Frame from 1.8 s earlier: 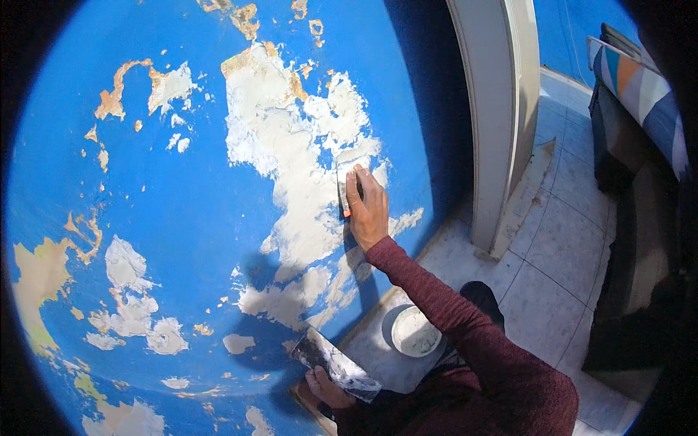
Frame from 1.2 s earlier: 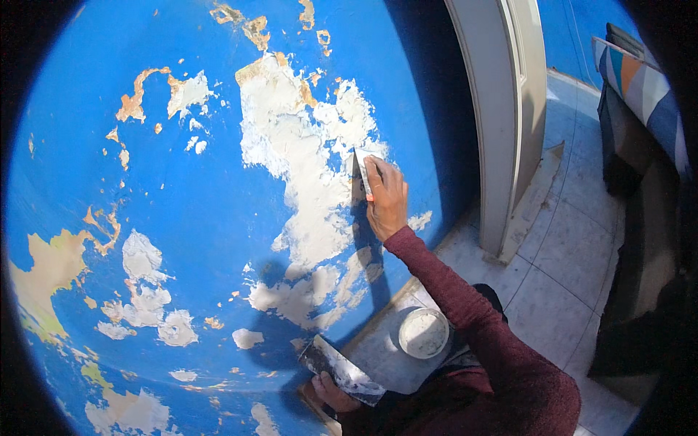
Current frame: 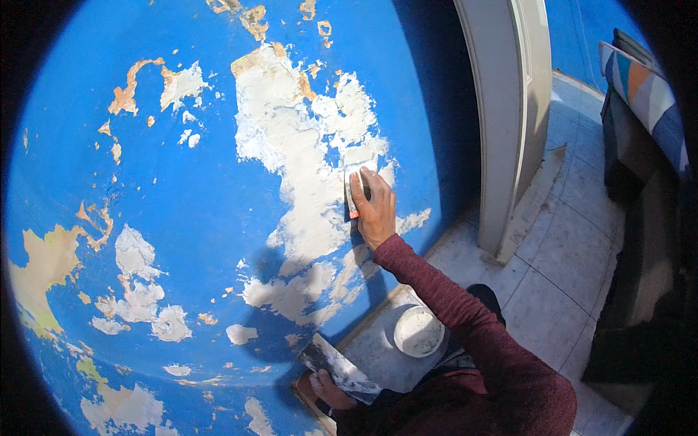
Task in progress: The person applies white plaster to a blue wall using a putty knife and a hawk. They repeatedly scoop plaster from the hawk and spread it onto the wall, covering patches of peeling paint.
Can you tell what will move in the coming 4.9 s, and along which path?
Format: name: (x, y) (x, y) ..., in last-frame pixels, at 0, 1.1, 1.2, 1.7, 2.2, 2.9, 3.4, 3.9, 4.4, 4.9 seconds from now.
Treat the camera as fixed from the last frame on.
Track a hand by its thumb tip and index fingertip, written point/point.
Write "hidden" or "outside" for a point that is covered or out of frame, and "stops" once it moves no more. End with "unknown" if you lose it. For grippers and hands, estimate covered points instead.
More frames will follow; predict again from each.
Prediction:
putty knife with orange grip: (353, 184) (364, 187) (368, 162) (368, 186) (355, 175) (376, 234) (363, 207) (386, 288) (384, 320) (381, 182)
rectangular metal plaster hawk: (340, 368) (340, 366) (342, 367) (335, 372) (341, 372) (348, 360) (351, 352) (348, 317) (344, 312) (338, 345)
left hand: (345, 370)/(324, 374) (347, 374)/(326, 373) (350, 371)/(328, 371) (341, 373)/(321, 376) (351, 375)/(324, 374) (336, 366)/(333, 363) (335, 355)/(339, 352) (331, 317)/(337, 323) (331, 313)/(334, 320) (317, 345)/(321, 342)
right hand: (368, 203)/(353, 175) (371, 208)/(359, 177) (378, 184)/(370, 150) (377, 202)/(373, 172) (371, 190)/(357, 161) (393, 252)/(378, 226) (374, 224)/(364, 195) (410, 294)/(377, 281) (410, 331)/(379, 323) (396, 204)/(387, 178)

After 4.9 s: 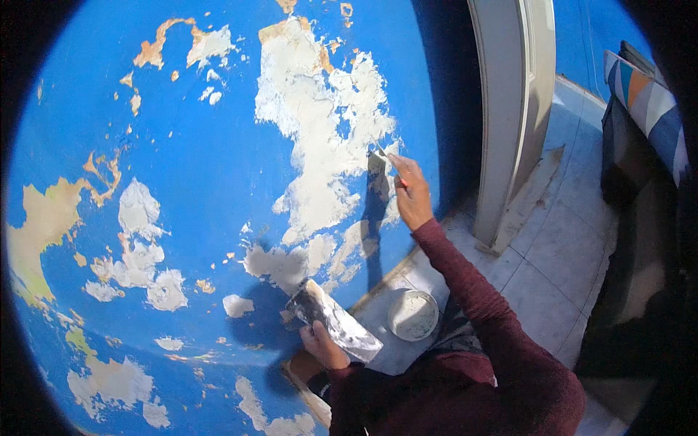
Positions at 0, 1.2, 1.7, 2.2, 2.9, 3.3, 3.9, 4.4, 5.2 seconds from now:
putty knife with orange grip: (386, 160) (358, 171) (362, 199) (349, 184) (366, 165) (361, 187) (344, 196) (356, 196) (367, 172)
rectangular metal plaster hawk: (335, 323) (331, 349) (329, 350) (330, 353) stops
left hand: (313, 322)/(318, 319) (315, 350)/(317, 350) (312, 353)/(314, 354) (314, 356)/(315, 356) (316, 359)/(315, 358) (338, 355)/(317, 355) (327, 358)/(317, 357) stops
right hand: (399, 182)/(392, 157) (362, 195)/(365, 162) (374, 217)/(367, 190) (362, 199)/(355, 171) (368, 189)/(374, 155) (375, 207)/(368, 174) (357, 213)/(345, 186) (365, 207)/(354, 190) (380, 182)/(364, 167)

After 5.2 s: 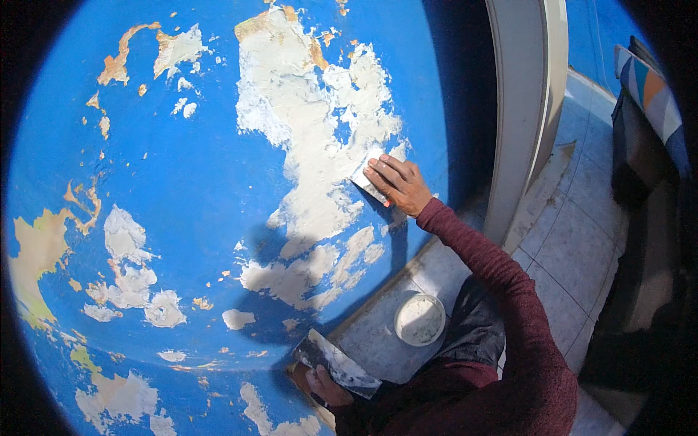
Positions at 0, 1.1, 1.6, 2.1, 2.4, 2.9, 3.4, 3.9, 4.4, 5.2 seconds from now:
putty knife with orange grip: (370, 175) (352, 209) (376, 204) (370, 187) (386, 204) (358, 188) (378, 191) (366, 220) (350, 223) (370, 316)
rectangular metal plaster hawk: (337, 365) (337, 366) (337, 368) (338, 366) (338, 363) (340, 366) (341, 369) (340, 365) (341, 360) (341, 310)
left hand: (325, 368)/(324, 368) (329, 370)/(322, 371) (317, 370)/(323, 370) (319, 369)/(324, 366) (328, 368)/(325, 368) (326, 371)/(327, 371) (331, 373)/(326, 373) (335, 369)/(324, 367) (329, 365)/(330, 362) (322, 310)/(322, 316)
right hand: (384, 185)/(366, 171) (365, 222)/(355, 201) (387, 216)/(379, 193) (377, 201)/(378, 173) (390, 219)/(391, 189) (366, 209)/(364, 175) (381, 214)/(382, 179) (372, 232)/(377, 201) (365, 240)/(357, 211) (408, 323)/(365, 316)

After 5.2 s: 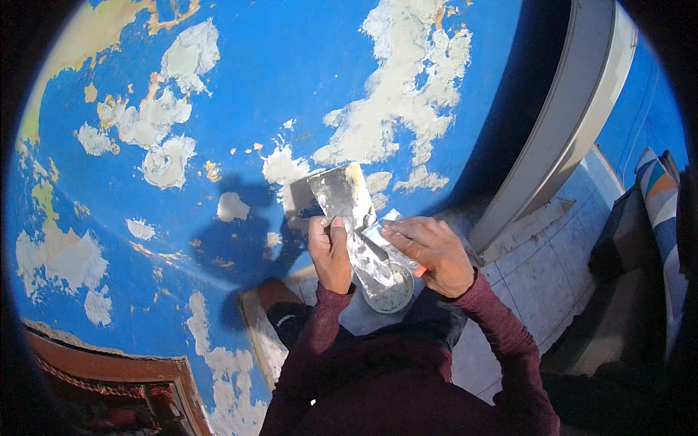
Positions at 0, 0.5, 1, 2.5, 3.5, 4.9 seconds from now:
putty knife with orange grip: (387, 237) (424, 215) (497, 18) (468, 32) (489, 10) (469, 15)
rectangular metal plaster hawk: (356, 226) (319, 239) (318, 274) (318, 279) stops
left hand: (337, 220)/(334, 226) (299, 234)/(301, 240) (303, 271)/(305, 274) (303, 277)/(302, 278) (305, 269)/(306, 270) (305, 285)/(297, 279)
right hand: (415, 258)/(387, 232) (441, 230)/(429, 212) (508, 36)/(498, 13) (485, 54)/(470, 25) (495, 32)/(495, 4) (481, 38)/(474, 7)

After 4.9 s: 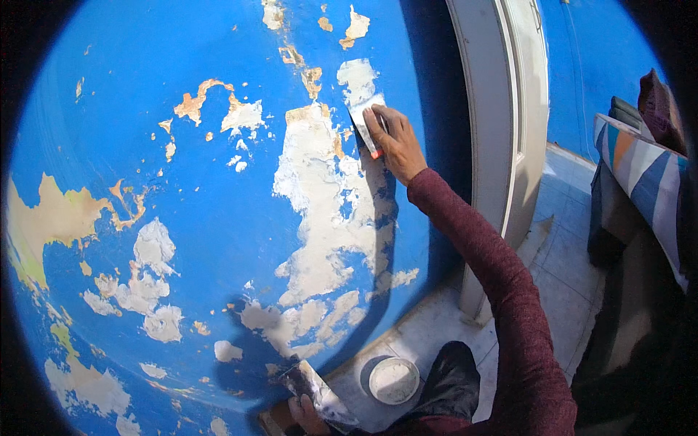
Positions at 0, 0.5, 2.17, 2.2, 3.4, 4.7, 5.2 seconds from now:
putty knife with orange grip: (365, 121) (365, 69) (391, 305) (390, 305) (336, 330) (346, 148) (364, 164)
rectangular metal plaster hawk: (320, 395) (319, 395) (331, 340) (330, 339) (321, 332) (310, 393) (315, 385)
left hand: (309, 400)/(300, 397) (310, 401)/(296, 398) (312, 337)/(315, 345) (312, 335)/(315, 343) (306, 327)/(307, 334) (299, 394)/(298, 393) (303, 392)/(298, 387)
right hand: (385, 136)/(365, 112) (384, 92)/(368, 62) (413, 310)/(382, 297) (413, 311)/(382, 298) (370, 342)/(334, 329) (361, 169)/(347, 138) (375, 187)/(363, 160)

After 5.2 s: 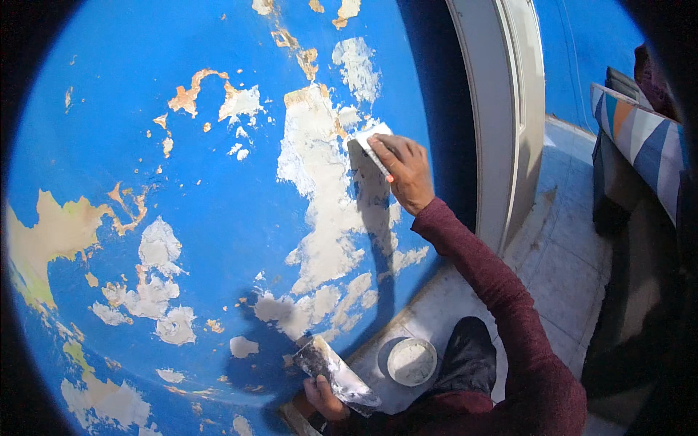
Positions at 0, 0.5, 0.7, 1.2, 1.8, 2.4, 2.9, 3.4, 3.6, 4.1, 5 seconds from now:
putty knife with orange grip: (372, 144) (366, 132) (373, 139) (361, 133) (359, 119) (376, 126) (378, 161) (367, 141) (362, 171) (374, 128) (383, 155)
rectangular metal plaster hawk: (337, 373) (335, 381) (338, 375) (334, 382) (334, 385) (332, 389) (332, 388) (336, 388) stops
left hand: (325, 381)/(320, 376) (333, 384)/(317, 381) (327, 380)/(315, 377) (328, 388)/(319, 385) (324, 390)/(321, 392) (325, 392)/(317, 392) (320, 392)/(320, 391) stops
right hand: (384, 166)/(371, 140) (379, 151)/(364, 128) (388, 155)/(374, 134) (373, 154)/(360, 127) (370, 140)/(359, 109) (388, 143)/(377, 117) (390, 178)/(378, 156) (375, 162)/(371, 130) (374, 187)/(364, 160) (388, 153)/(379, 120) (396, 167)/(384, 148)

